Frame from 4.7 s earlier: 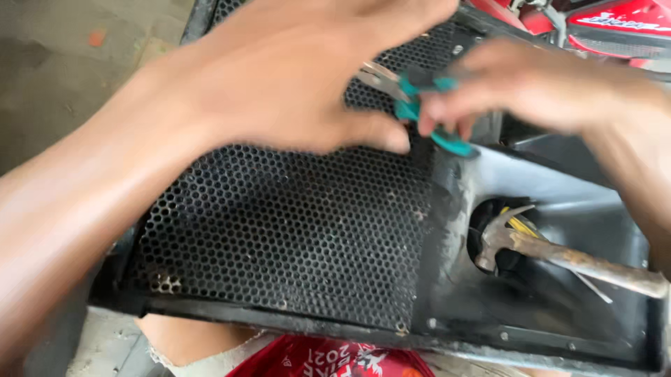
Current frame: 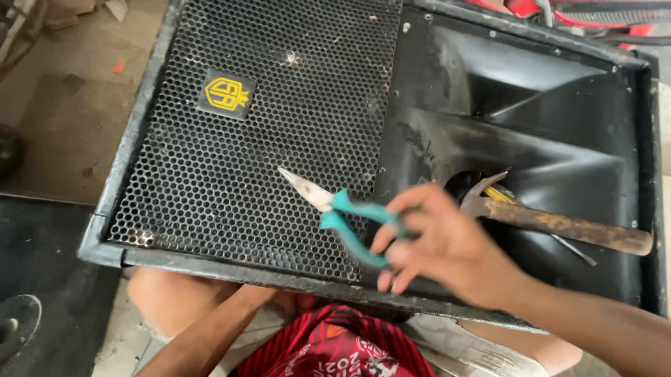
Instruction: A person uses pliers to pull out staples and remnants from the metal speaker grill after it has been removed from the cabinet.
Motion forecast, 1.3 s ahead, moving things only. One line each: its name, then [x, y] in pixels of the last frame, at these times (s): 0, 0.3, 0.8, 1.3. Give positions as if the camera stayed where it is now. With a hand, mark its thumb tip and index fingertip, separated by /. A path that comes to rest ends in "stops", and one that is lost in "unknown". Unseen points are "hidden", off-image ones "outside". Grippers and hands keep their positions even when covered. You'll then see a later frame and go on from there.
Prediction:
claw hammer and yellow screwdriver bunch: [540, 220] [540, 220] [554, 217] [588, 166]
right hand: [399, 261]/[397, 220] [462, 239]/[453, 221] [510, 236]/[522, 206] [566, 190]/[581, 147]

